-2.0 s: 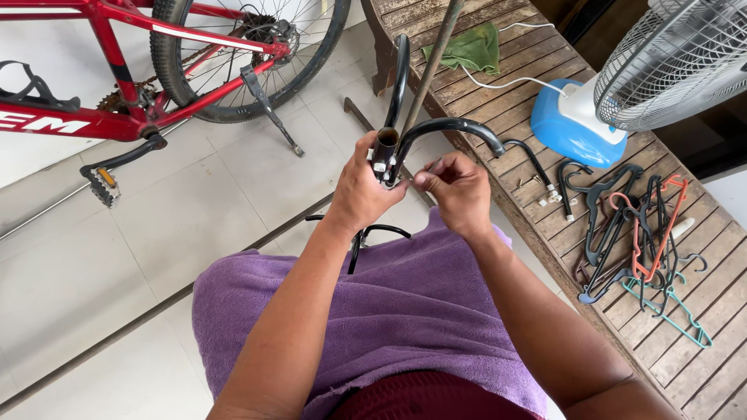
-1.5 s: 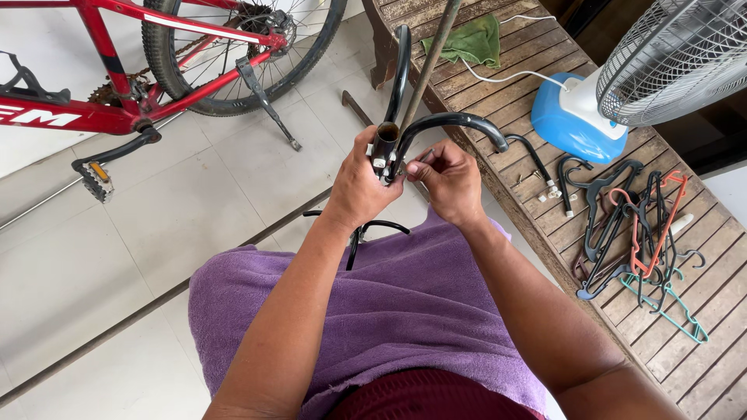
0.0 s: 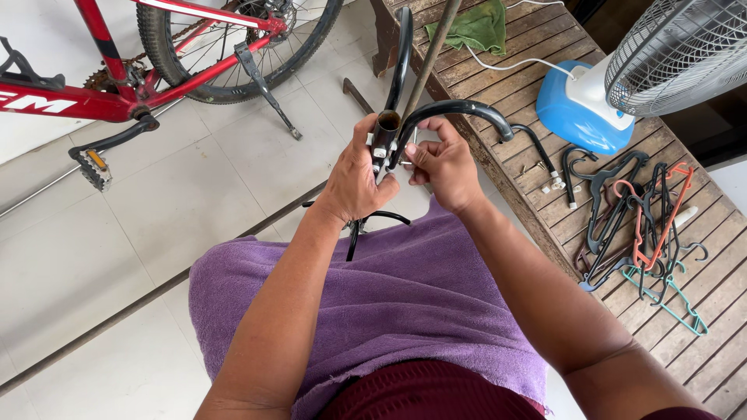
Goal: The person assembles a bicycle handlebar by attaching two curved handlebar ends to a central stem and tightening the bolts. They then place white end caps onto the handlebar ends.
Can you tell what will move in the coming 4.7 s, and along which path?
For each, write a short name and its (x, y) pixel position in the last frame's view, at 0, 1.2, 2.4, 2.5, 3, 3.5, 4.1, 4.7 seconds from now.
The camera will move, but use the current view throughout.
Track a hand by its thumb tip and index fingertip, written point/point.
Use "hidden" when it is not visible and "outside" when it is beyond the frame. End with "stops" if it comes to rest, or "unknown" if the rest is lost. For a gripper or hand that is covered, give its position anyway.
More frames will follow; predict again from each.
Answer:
black metal pole stand with curved hooks: (384, 140) (378, 141) (384, 140) (382, 139) (383, 141) (383, 136) (375, 118) (383, 128)
curved black tube hook: (536, 140) (536, 140) (536, 140) (536, 140) (536, 140) (536, 140) (536, 140) (538, 114)
silver Allen key: (414, 146) (406, 184) (419, 164) (405, 165) (403, 165) (450, 151) hidden hidden
left hand: (392, 176)/(382, 117) (387, 158)/(385, 125) (391, 157)/(390, 123) (388, 159)/(387, 123) (395, 160)/(387, 122) (403, 151)/(383, 117) (402, 125)/(365, 98) (400, 135)/(379, 110)
right hand: (411, 144)/(415, 128) (405, 211)/(404, 207) (407, 160)/(417, 154) (410, 146)/(416, 151) (400, 147)/(403, 154) (463, 130)/(456, 123) (549, 169)/(553, 169) (550, 154)/(551, 159)

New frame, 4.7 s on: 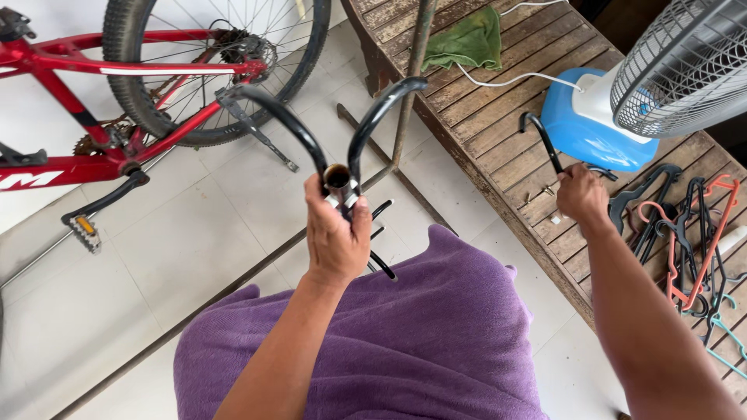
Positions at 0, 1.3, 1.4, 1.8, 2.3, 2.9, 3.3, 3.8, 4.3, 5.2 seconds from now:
black metal pole stand with curved hooks: (340, 191) (299, 193) (296, 191) (308, 180) (313, 178) (312, 178) (315, 176) (304, 175) (341, 159) (379, 138)
curved black tube hook: (543, 134) (352, 145) (348, 143) (358, 139) (365, 156) (353, 166) (353, 155) (351, 162) (412, 118) (455, 99)
left hand: (362, 196)/(333, 173) (339, 199)/(278, 179) (334, 199)/(282, 179) (336, 182)/(288, 171) (352, 190)/(288, 163) (354, 180)/(287, 161) (346, 177)/(295, 165) (347, 175)/(294, 171) (373, 155)/(330, 154) (408, 143)/(367, 136)
right hand: (563, 174)/(566, 178) (336, 218)/(334, 212) (333, 215)/(329, 209) (341, 227)/(335, 205) (346, 172)/(343, 161) (316, 184)/(324, 169) (318, 173)/(326, 167) (315, 186)/(319, 165) (533, 194)/(537, 193) (488, 174)/(493, 179)

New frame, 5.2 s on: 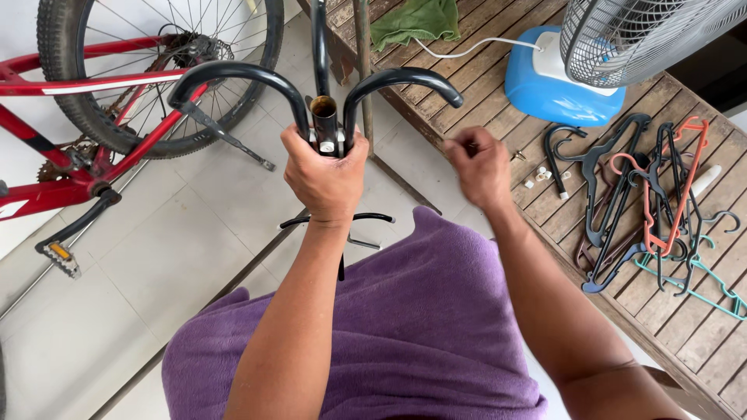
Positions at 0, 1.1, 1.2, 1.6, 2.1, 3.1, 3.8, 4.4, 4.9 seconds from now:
black metal pole stand with curved hooks: (326, 128) (299, 169) (302, 168) (301, 167) (302, 169) (415, 123) (415, 132) (364, 156) (323, 178)
curved black tube hook: (388, 77) (332, 129) (336, 128) (334, 130) (337, 131) (499, 79) (489, 99) (434, 115) (378, 137)
small metal bolt: hidden hidden hidden hidden hidden hidden (437, 148) (392, 159) (356, 175)
small metal bolt: (518, 154) (518, 154) (518, 154) (518, 154) (518, 154) (516, 156) (468, 164) (396, 176) (348, 196)
left hand: (357, 129)/(313, 128) (333, 166)/(274, 165) (335, 165)/(280, 169) (330, 169)/(277, 168) (329, 173)/(277, 168) (454, 143)/(396, 116) (429, 172)/(392, 108) (389, 183)/(343, 138) (356, 197)/(303, 164)
right hand: (451, 149)/(458, 154) (310, 178)/(327, 174) (308, 173)/(325, 172) (314, 181)/(322, 178) (311, 191)/(316, 180) (517, 161)/(516, 154) (513, 161)/(508, 157) (406, 181)/(407, 172) (354, 200)/(355, 188)

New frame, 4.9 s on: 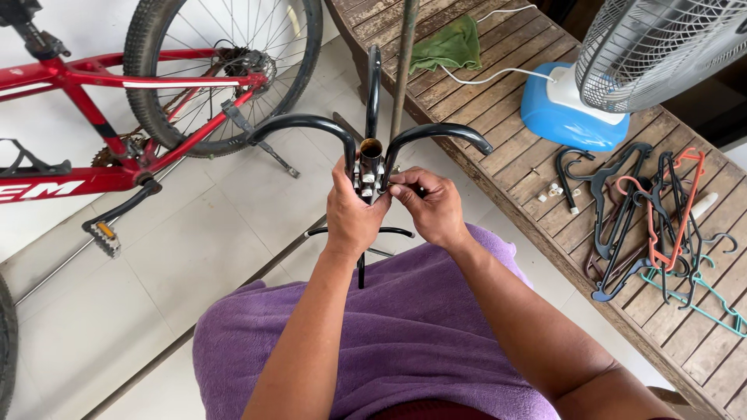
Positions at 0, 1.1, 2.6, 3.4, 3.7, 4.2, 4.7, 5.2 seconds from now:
black metal pole stand with curved hooks: (369, 167) (358, 166) (346, 169) (346, 169) (346, 169) (349, 163) (356, 161) (356, 161)
curved black tube hook: (427, 129) (405, 130) (398, 126) (398, 126) (398, 126) (400, 123) stops
silver Allen key: hidden hidden (427, 214) (412, 193) (418, 159) (391, 172) (407, 144) (398, 147)
small metal bolt: (394, 169) hidden (372, 170) (372, 170) (372, 170) (372, 170) (382, 166) (380, 169)
small metal bolt: (390, 183) hidden (369, 186) (369, 186) (369, 186) hidden hidden hidden
left hand: (394, 186)/(354, 153) (382, 192)/(342, 158) (380, 232)/(366, 211) (386, 207)/(390, 203) (386, 203)/(334, 181) (381, 173)/(331, 148) (385, 171)/(340, 155) (384, 174)/(342, 158)
right hand: (392, 189)/(393, 180) (380, 178)/(388, 188) (431, 184)/(413, 190) (405, 204)/(403, 201) (406, 169)/(410, 167) (387, 171)/(396, 168) (398, 160)/(402, 163) (395, 164)/(404, 144)

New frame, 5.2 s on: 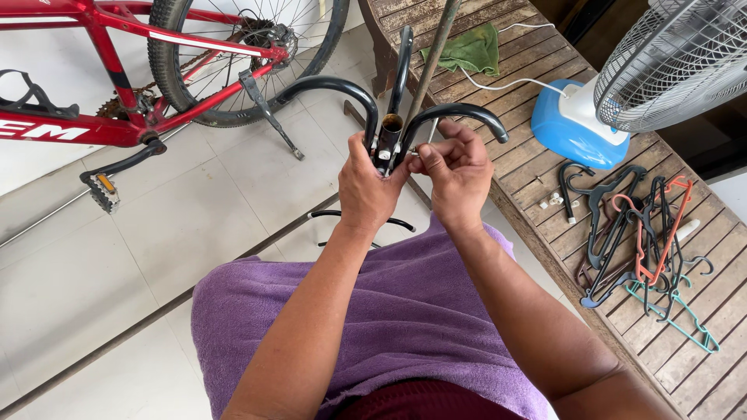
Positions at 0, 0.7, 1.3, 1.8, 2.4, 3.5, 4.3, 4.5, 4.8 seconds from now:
silver Allen key: (432, 133) (429, 145) (429, 147) (427, 132) (420, 156) (420, 163) (417, 157) (418, 165) (427, 150)
left hand: (413, 158)/(374, 137) (414, 156)/(373, 138) (410, 155)/(371, 137) (413, 156)/(370, 136) (408, 165)/(369, 139) (406, 163)/(368, 138) (407, 168)/(370, 137) stops
right hand: (427, 148)/(438, 130) (426, 149)/(434, 149) (424, 149)/(435, 150) (418, 142)/(439, 126) (415, 164)/(415, 167) (415, 191)/(438, 159) (421, 170)/(414, 163) (412, 194)/(427, 164) (423, 146)/(429, 144)

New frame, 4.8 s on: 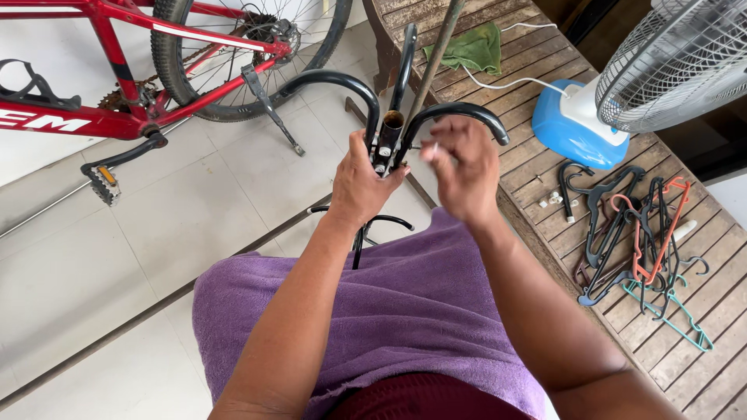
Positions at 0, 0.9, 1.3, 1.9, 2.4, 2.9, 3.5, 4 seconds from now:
silver Allen key: (430, 148) (414, 151) (415, 166) (417, 140) (418, 133) (435, 141) (422, 176) (414, 174)
right hand: (425, 144)/(432, 142) (413, 157)/(412, 158) (401, 194)/(417, 173) (432, 107)/(416, 141) (416, 132)/(412, 145) (432, 142)/(432, 149) (407, 170)/(418, 169) (407, 167)/(416, 169)

